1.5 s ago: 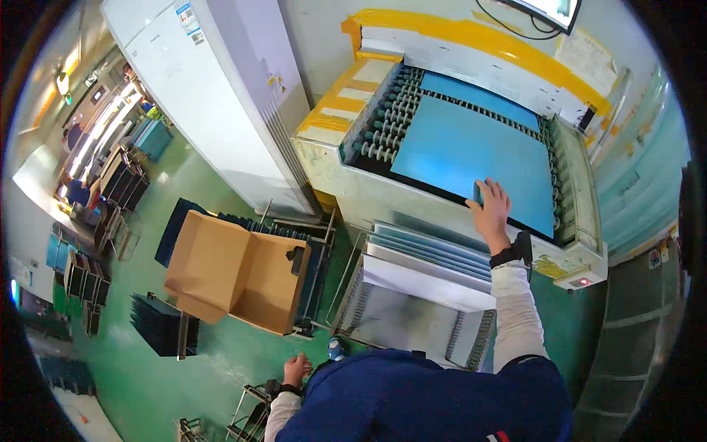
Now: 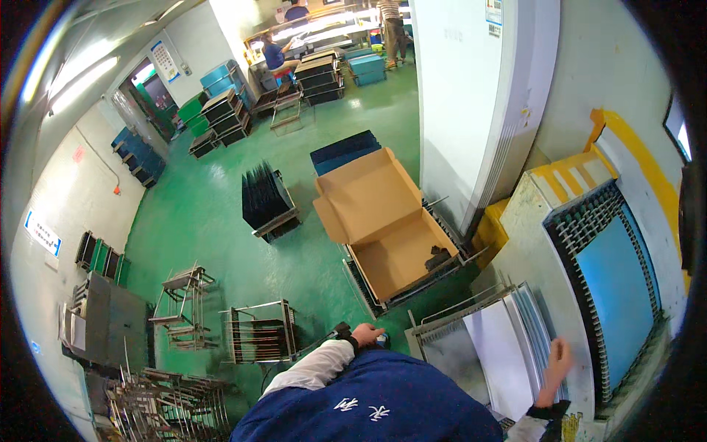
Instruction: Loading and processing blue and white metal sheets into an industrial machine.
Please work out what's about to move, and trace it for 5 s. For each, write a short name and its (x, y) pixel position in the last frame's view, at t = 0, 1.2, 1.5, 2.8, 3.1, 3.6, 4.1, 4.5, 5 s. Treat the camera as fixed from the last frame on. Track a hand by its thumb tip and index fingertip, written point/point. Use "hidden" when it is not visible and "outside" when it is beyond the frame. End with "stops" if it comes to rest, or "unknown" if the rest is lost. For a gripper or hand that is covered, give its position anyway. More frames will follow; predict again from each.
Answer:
blue and white metal sheet: (499, 359) (500, 353) (501, 351) (504, 358) (522, 357) (631, 314) (637, 285) (587, 307) (594, 310)
left hand: (384, 330)/(375, 336) (368, 326)/(364, 328) (360, 328)/(358, 327) (374, 326)/(367, 331) (372, 328)/(365, 331) (385, 327)/(379, 332) stops
right hand: (553, 347)/(559, 340) (505, 369)/(517, 364) (514, 369)/(522, 369) (523, 370)/(523, 372) (547, 371)/(548, 370) unknown

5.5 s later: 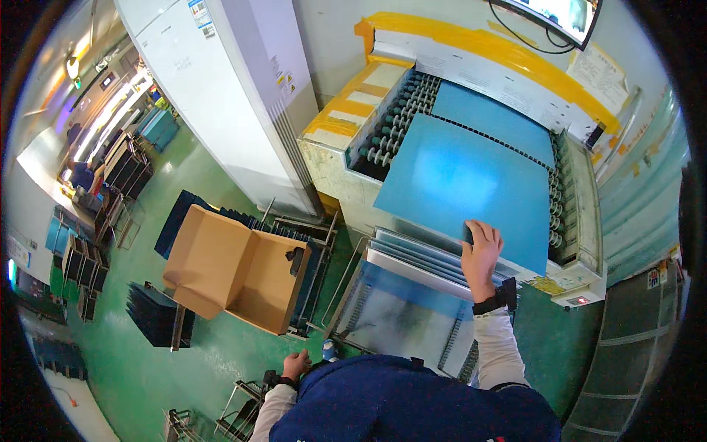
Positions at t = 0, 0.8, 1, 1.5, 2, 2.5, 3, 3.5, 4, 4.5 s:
blue and white metal sheet: (470, 190) (472, 187) (471, 186) (471, 164) stops
blue and white metal sheet: (411, 292) (411, 292) (411, 292) (411, 292) (394, 292) (400, 288) (401, 288) (403, 290) (403, 290) (473, 232)
left hand: (305, 349)/(307, 357) (304, 355)/(304, 361) (304, 354)/(307, 361) (303, 353)/(307, 359) (303, 337)/(305, 344) (287, 349)/(288, 357) (309, 347)/(305, 354) (323, 350)/(318, 352) (319, 359)/(313, 363) (328, 346)/(322, 351)
right hand: (468, 244)/(470, 224) (471, 235)/(474, 216) (472, 230)/(475, 213) (442, 263)/(444, 247) (437, 287)/(442, 277) (438, 290)/(445, 280) (433, 292)/(441, 287) (434, 289)/(441, 281) (435, 283)/(443, 276) (540, 267)/(540, 258)

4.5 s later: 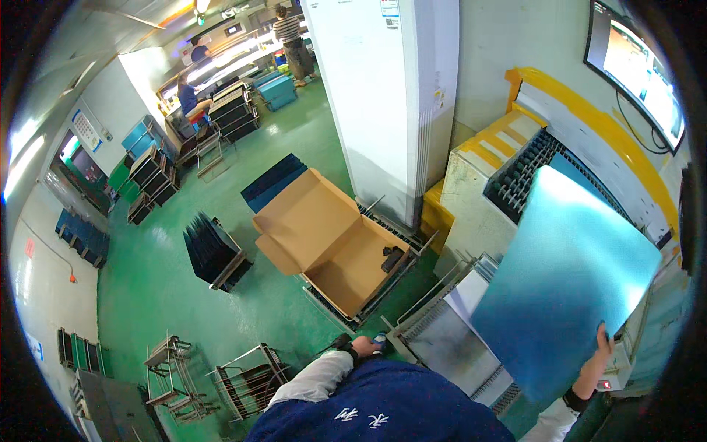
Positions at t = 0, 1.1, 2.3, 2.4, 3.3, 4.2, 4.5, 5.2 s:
blue and white metal sheet: (563, 282) (544, 282) (564, 275) (567, 274) (555, 261) (564, 257) (565, 256) (570, 250)
left hand: (381, 346)/(371, 348) (399, 345)/(385, 343) (387, 336)/(380, 338) (387, 336)/(379, 338) (391, 342)/(384, 343) (387, 346)/(379, 348) stops
right hand: (595, 332)/(597, 326) (544, 338)/(540, 336) (547, 329)/(546, 326) (550, 326)/(548, 324) (563, 313)/(557, 313) (567, 304)/(561, 301) (568, 299)/(561, 298) (568, 290)/(560, 290)

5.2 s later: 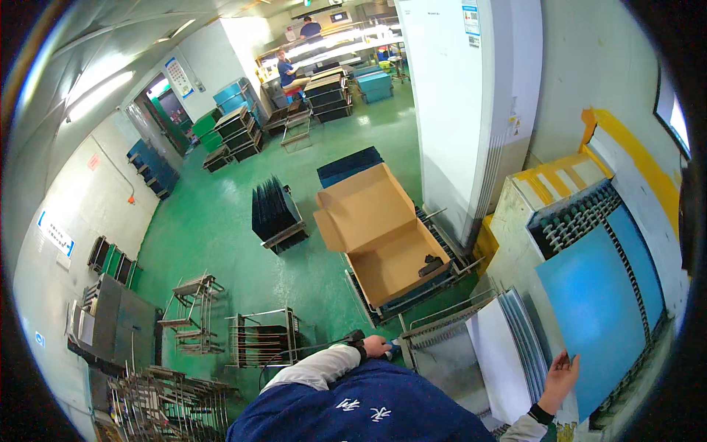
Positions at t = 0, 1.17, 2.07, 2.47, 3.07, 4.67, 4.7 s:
blue and white metal sheet: (594, 312) (605, 284) stops
left hand: (392, 347)/(385, 348) (380, 351)/(373, 352) (390, 350)/(383, 350) (392, 347)/(385, 347) (377, 346)/(370, 346) (385, 355)/(383, 351) (384, 355)/(383, 351)
right hand: (579, 355)/(572, 352) (535, 351)/(536, 351) (510, 371)/(518, 364) (520, 377)/(527, 376) (523, 381)/(535, 379) (527, 363)/(539, 361) (527, 364)/(539, 362)

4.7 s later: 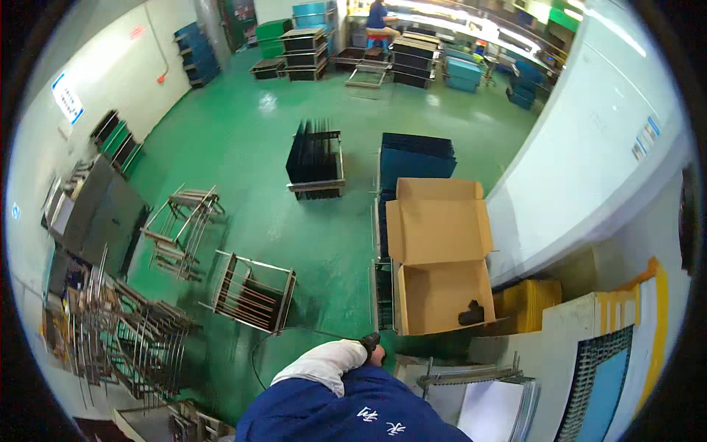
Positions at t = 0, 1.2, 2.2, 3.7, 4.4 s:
left hand: (377, 366)/(376, 359) (410, 339)/(411, 333) (387, 359)/(392, 353) (370, 369)/(367, 364) (374, 379)/(370, 374)
right hand: (497, 431)/(505, 432) (486, 440)/outside outside stops

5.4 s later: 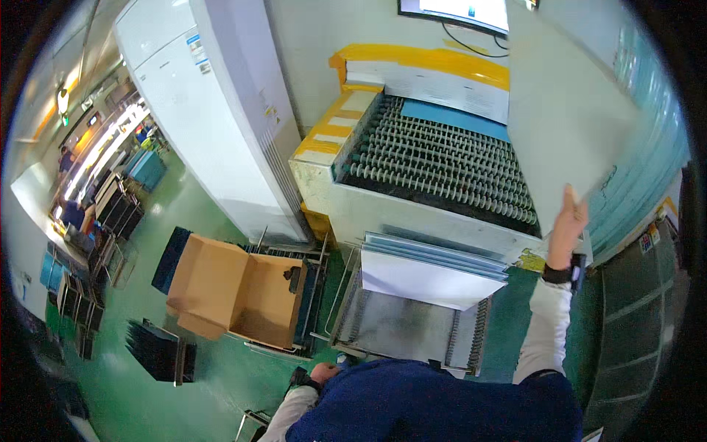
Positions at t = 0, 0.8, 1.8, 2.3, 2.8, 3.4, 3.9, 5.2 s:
blue and white metal sheet: (563, 122) (459, 152) (456, 138) stops
blue and white metal sheet: (425, 282) (425, 282) (425, 282) (425, 282) (425, 282) (410, 275) (414, 278) (549, 136)
right hand: (564, 193)/(563, 191) (444, 201)/(458, 182) (453, 188)/(462, 177) (426, 274)/(427, 259) (427, 282)/(429, 266) (437, 276)/(444, 274) (438, 277)/(443, 278) (561, 212)/(563, 203)

